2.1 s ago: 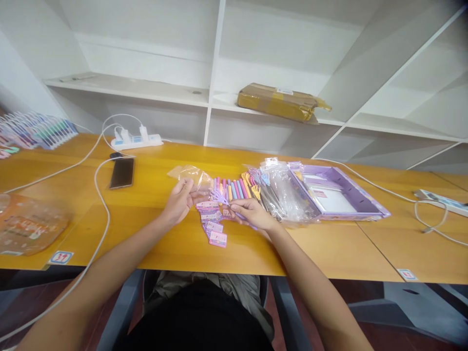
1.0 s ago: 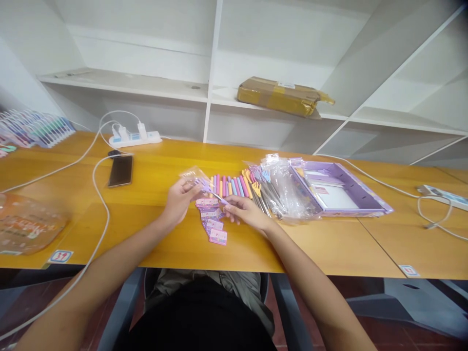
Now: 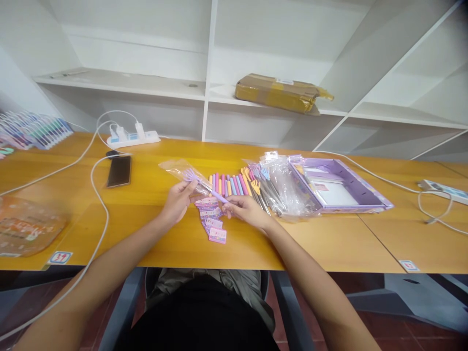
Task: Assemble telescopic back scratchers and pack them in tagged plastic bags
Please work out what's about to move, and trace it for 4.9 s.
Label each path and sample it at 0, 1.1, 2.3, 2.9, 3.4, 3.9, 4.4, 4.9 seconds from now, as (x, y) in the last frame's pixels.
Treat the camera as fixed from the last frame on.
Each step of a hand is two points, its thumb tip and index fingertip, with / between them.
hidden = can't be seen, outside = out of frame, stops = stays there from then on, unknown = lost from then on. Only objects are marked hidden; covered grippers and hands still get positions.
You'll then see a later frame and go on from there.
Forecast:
purple telescopic back scratcher: (205, 187) (189, 183) (198, 182) (201, 186) (206, 188) (220, 217) (207, 247) (203, 257)
clear plastic bag: (186, 175) (182, 176) (193, 177) (195, 177) (200, 178) (221, 215) (209, 253) (205, 261)
left hand: (199, 181)/(201, 187) (214, 197)/(216, 200) (220, 210)/(217, 200) (221, 216)/(220, 209) (220, 215)/(220, 207) (221, 218)/(215, 224) (212, 198)/(211, 191) (210, 197)/(209, 202)
right hand: (223, 205)/(226, 213) (221, 210)/(219, 201) (221, 208)/(222, 207) (219, 212)/(225, 213) (222, 207)/(226, 217) (224, 211)/(226, 213) (227, 202)/(228, 207) (231, 217)/(234, 210)

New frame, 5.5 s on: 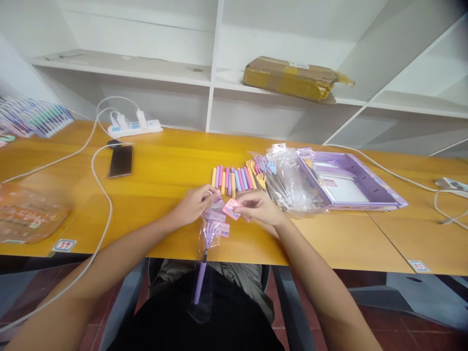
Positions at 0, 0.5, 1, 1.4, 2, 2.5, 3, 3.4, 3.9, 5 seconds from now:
purple telescopic back scratcher: (205, 259) (209, 261) (208, 261) (209, 261) (210, 261) (210, 261) (210, 261) (210, 261) (210, 261) (217, 256)
clear plastic bag: (205, 259) (209, 258) (209, 258) (210, 257) (210, 257) (211, 257) (210, 257) (211, 257) (211, 258) (218, 255)
pink paper tag: (232, 209) (232, 194) (239, 191) (228, 196) (222, 203) (220, 211) (219, 211) (221, 212) (222, 213) (220, 205)
left hand: (220, 195)/(218, 199) (223, 214)/(225, 196) (220, 205)/(224, 198) (221, 198)/(219, 194) (219, 195)/(217, 193) (218, 193)/(217, 191) (218, 193)/(216, 191) (215, 188)/(218, 194) (223, 209)/(221, 201) (224, 230)/(229, 216)
right hand: (233, 210)/(234, 213) (231, 196)/(233, 204) (240, 191)/(241, 200) (230, 199)/(227, 192) (229, 205)/(221, 199) (230, 208)/(221, 206) (231, 210)/(224, 212) (233, 202)/(227, 209) (226, 206)/(227, 205) (228, 211)/(231, 211)

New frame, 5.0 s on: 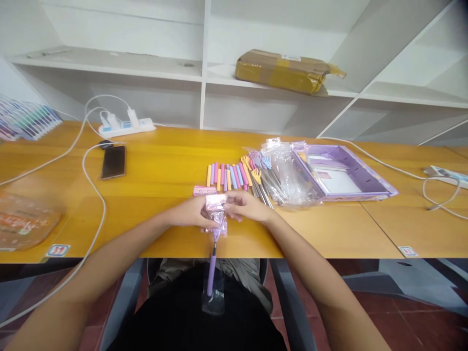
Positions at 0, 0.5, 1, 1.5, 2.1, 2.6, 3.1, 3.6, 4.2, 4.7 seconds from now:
purple telescopic back scratcher: (214, 253) (256, 167) (307, 168) stops
clear plastic bag: (214, 253) (250, 160) (306, 166) stops
pink paper tag: (215, 203) (229, 134) (302, 144) stops
yellow handle grip: (209, 175) (209, 175) (209, 175) (209, 175) (209, 175) (200, 172) (194, 170) (202, 175) (213, 186) (209, 183)
telescopic metal rod with yellow claw: (263, 190) (263, 190) (263, 190) (263, 190) (263, 190) (265, 196) (271, 190) (265, 175) (249, 176) (248, 173)
left hand: (220, 227)/(225, 214) (209, 186)/(207, 176) (215, 195)/(214, 191) (218, 201)/(217, 202) (204, 189)/(212, 180) (199, 184)/(200, 184) (195, 179)/(197, 176) (199, 179)/(199, 184) (208, 189)/(210, 191) (201, 187)/(206, 187)
right hand: (223, 208)/(226, 208) (249, 175)/(249, 177) (313, 171)/(312, 167) (314, 171)/(314, 171) (264, 171)/(268, 179) (255, 181)/(263, 185) (264, 171)/(273, 178) (280, 158)/(279, 164) (275, 160)/(267, 167) (270, 163)/(262, 168)

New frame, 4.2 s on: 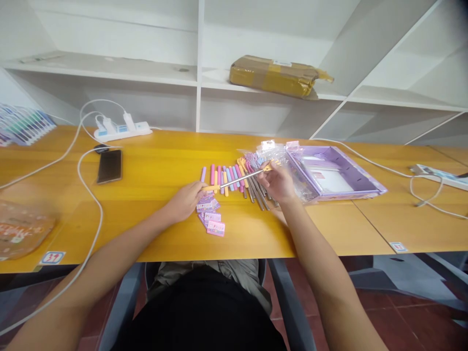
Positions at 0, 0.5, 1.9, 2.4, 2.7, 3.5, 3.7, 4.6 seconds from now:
telescopic metal rod with yellow claw: (245, 177) (242, 175) (239, 180) (237, 182) (236, 182) (231, 187) (230, 188) (237, 192)
left hand: (206, 191)/(207, 193) (198, 190)/(204, 189) (202, 196)/(210, 195) (203, 197)/(215, 191) (203, 197)/(215, 191) (204, 198)/(214, 192) (204, 198)/(214, 193) (203, 196)/(200, 203)
right hand: (270, 162)/(262, 168) (265, 164)/(257, 169) (258, 170)/(249, 175) (251, 173)/(242, 180) (252, 168)/(249, 170) (245, 176)/(243, 183) (244, 177)/(243, 184) (241, 192)/(245, 189)

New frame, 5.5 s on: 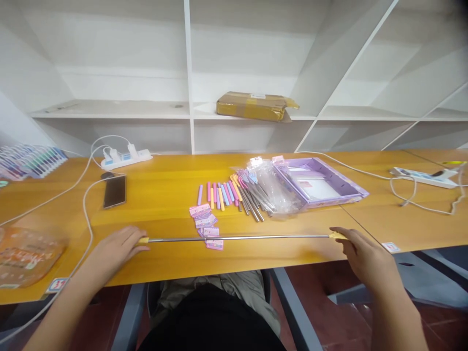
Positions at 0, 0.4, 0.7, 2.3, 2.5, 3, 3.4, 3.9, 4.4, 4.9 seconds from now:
yellow handle grip: (142, 240) (149, 250) (188, 245) (126, 234) (128, 236) (150, 238) (171, 236) (201, 243) (196, 245) (135, 244)
telescopic metal rod with yellow claw: (243, 238) (248, 245) (229, 238) (230, 234) (231, 236) (246, 240) (234, 232) (221, 242) (217, 244) (239, 234)
left hand: (146, 242)/(143, 242) (151, 247)/(143, 253) (172, 244)/(175, 248) (123, 227)/(126, 233) (130, 233)/(132, 233) (137, 243)/(151, 234) (163, 243)/(174, 236) (202, 246)/(206, 243) (195, 248)/(196, 250) (125, 239)/(128, 244)
right hand: (344, 240)/(332, 230) (342, 246)/(334, 235) (270, 239)/(262, 229) (340, 233)/(320, 222) (345, 243)/(328, 231) (341, 246)/(338, 239) (294, 239)/(289, 226) (242, 243)/(235, 238) (236, 246)/(233, 248) (338, 229)/(330, 218)

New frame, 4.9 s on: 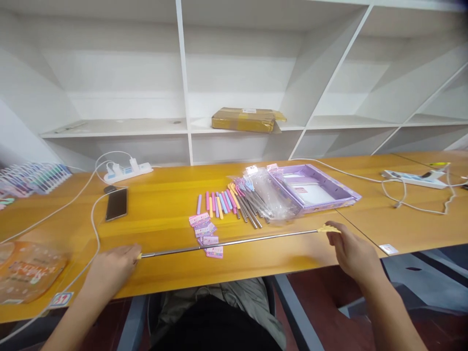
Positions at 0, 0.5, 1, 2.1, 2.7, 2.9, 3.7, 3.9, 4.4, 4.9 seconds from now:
yellow handle grip: (137, 256) (142, 256) hidden (195, 213) (197, 209) (197, 220) (220, 210) (238, 215) (231, 229) hidden
telescopic metal rod with yellow claw: (238, 242) (239, 241) (213, 242) (208, 199) (207, 198) (208, 202) (230, 195) (239, 184) (218, 204) (215, 212)
clear plastic bag: hidden hidden hidden (266, 188) (268, 165) (217, 186) (199, 215) (170, 199) (175, 213) (174, 207)
left hand: (127, 251)/(130, 257) (137, 253)/(138, 261) (187, 248)/(191, 251) (198, 213)/(200, 216) (198, 214)/(203, 208) (209, 222)/(212, 218) (210, 225)/(206, 227) (191, 206)/(191, 211) (203, 215)/(203, 215) (189, 202)/(186, 204)
right hand: (334, 233)/(326, 223) (325, 231)/(323, 235) (242, 245)/(237, 245) (269, 197)/(278, 189) (271, 179)/(268, 183) (232, 199)/(231, 203) (227, 201)/(226, 204) (237, 192)/(235, 197) (217, 213)/(218, 218) (220, 214)/(230, 225)

